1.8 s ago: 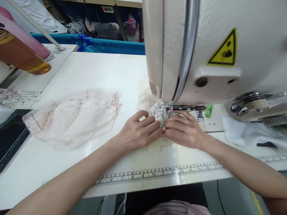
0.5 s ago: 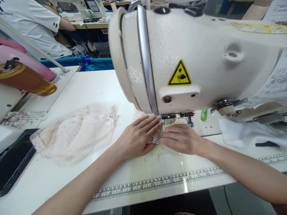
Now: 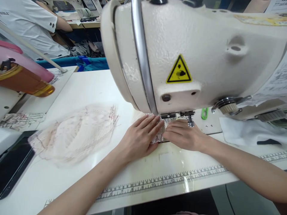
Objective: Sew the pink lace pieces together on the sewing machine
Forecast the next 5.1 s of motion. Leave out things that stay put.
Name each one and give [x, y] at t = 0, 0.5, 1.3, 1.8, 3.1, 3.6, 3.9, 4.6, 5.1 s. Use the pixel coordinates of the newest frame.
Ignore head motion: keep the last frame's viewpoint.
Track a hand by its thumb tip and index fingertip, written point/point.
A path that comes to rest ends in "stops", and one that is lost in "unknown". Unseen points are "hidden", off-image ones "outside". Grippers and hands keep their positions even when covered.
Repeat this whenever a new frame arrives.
pale pink lace piece: [156, 124] [155, 125] [145, 117] [144, 116] [141, 113] [140, 111] [139, 110] stops
left hand: [160, 139]/[164, 123] [160, 139]/[166, 123] [157, 132]/[160, 128] [157, 130]/[160, 124] [157, 132]/[164, 123] [159, 131]/[162, 120] [159, 131]/[162, 120] [159, 130]/[161, 117] [157, 129]/[155, 119]
right hand: [171, 131]/[166, 137] [169, 128]/[171, 129] [168, 130]/[162, 134] [169, 128]/[162, 130] [170, 119]/[164, 119] [167, 127]/[162, 122] [167, 128]/[162, 121] [167, 126]/[163, 119] [171, 123]/[170, 121]

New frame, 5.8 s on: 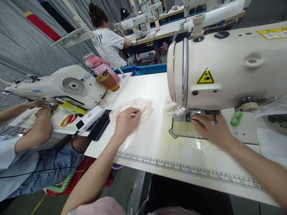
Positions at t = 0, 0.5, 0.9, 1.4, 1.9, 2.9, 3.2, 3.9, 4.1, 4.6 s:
pale pink lace piece: [135, 112] [136, 120] [180, 138] [180, 140] [181, 144] [182, 137] [182, 136] [183, 136] [182, 136] [182, 127]
left hand: [138, 113]/[140, 113] [122, 107]/[121, 105] [182, 125]/[183, 119] [183, 139]/[186, 125] [182, 124]/[182, 127] [184, 129]/[190, 119] [185, 128]/[189, 118] [184, 127]/[189, 117] [185, 127]/[190, 117] [184, 158]/[186, 153]
right hand: [195, 119]/[193, 119] [195, 118]/[194, 118] [200, 116]/[193, 114] [198, 119]/[191, 120] [187, 133]/[183, 121] [194, 118]/[191, 116] [191, 118]/[191, 117] [194, 118]/[188, 113] [199, 118]/[191, 116] [200, 125]/[194, 128]

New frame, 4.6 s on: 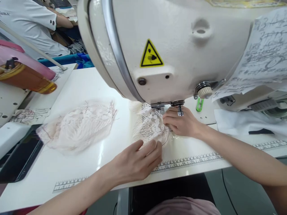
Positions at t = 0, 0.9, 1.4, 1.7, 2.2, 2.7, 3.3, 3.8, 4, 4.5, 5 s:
pale pink lace piece: [152, 127] [149, 122] [149, 121] [149, 119] [146, 117] [144, 116] [142, 113] stops
left hand: [159, 159]/[161, 152] [153, 130]/[157, 131] [153, 135]/[158, 131] [152, 134]/[156, 133] [155, 133]/[161, 127] [155, 132]/[157, 129] [146, 126]/[153, 121] [150, 125]/[156, 115] [154, 126]/[158, 116] [155, 124]/[159, 114] [152, 123]/[155, 123]
right hand: [171, 119]/[166, 123] [163, 130]/[162, 128] [163, 128]/[161, 130] [163, 127]/[161, 130] [165, 121]/[164, 121] [163, 124]/[161, 127] [161, 122]/[157, 125] [165, 118]/[161, 121] [166, 117]/[163, 119] [168, 113]/[163, 116] [168, 116]/[159, 117]

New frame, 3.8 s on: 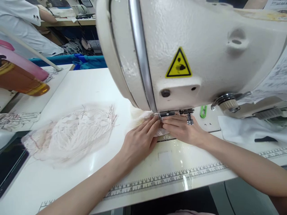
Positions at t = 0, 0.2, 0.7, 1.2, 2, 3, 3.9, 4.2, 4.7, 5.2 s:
pale pink lace piece: [145, 118] [146, 118] [146, 117] [146, 118] [144, 115] [145, 115] [144, 114] [143, 113] [142, 112] [140, 110]
left hand: [155, 132]/[161, 122] [159, 133]/[163, 122] [159, 131]/[163, 120] [156, 131]/[159, 130] [151, 131]/[161, 120] [158, 133]/[162, 122] [158, 133]/[164, 122] [153, 132]/[161, 123] [151, 129]/[157, 120] [156, 130]/[156, 119]
right hand: [170, 125]/[165, 127] [171, 124]/[167, 126] [173, 120]/[167, 123] [172, 122]/[163, 123] [165, 130]/[160, 135] [168, 128]/[161, 131] [172, 120]/[167, 123] [170, 125]/[161, 127] [170, 125]/[160, 130] [170, 124]/[160, 127]

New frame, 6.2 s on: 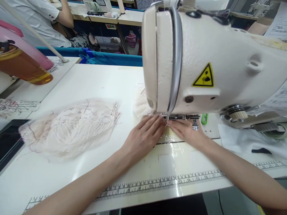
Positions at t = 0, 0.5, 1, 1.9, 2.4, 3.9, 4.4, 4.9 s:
pale pink lace piece: [143, 106] [144, 108] [144, 109] [147, 113] [149, 115] stops
pale pink lace piece: [72, 128] [72, 128] [72, 128] [72, 128] [68, 128] [155, 155] [157, 149] [157, 146]
right hand: [171, 125]/[167, 122] [167, 132]/[164, 124] [166, 130]/[163, 120] [174, 119]/[174, 117] [174, 122]/[174, 120] [180, 129]/[169, 133] [176, 127]/[170, 129] [177, 127]/[169, 128]

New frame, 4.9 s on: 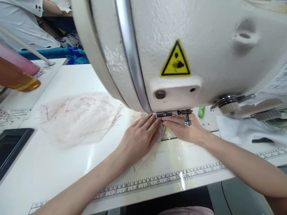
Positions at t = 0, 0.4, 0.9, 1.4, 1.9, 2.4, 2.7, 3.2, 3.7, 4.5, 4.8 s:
pale pink lace piece: [152, 145] [151, 144] [151, 141] [146, 129] [152, 127] [152, 126] [152, 125] [153, 125] [152, 123] [149, 120] [149, 121]
left hand: [159, 130]/[163, 119] [158, 131]/[162, 118] [158, 131]/[161, 120] [126, 157]/[135, 148] [144, 127]/[153, 129] [152, 135]/[161, 122] [151, 135]/[160, 121] [154, 136]/[161, 122] [154, 132]/[162, 120] [145, 131]/[158, 121] [151, 134]/[157, 120]
right hand: [172, 123]/[164, 125] [172, 122]/[163, 124] [172, 122]/[164, 125] [170, 128]/[161, 126] [167, 127]/[161, 126] [165, 127]/[161, 131] [165, 127]/[159, 131] [169, 124]/[164, 128] [169, 124]/[162, 126] [165, 127]/[156, 130] [166, 126]/[158, 130]

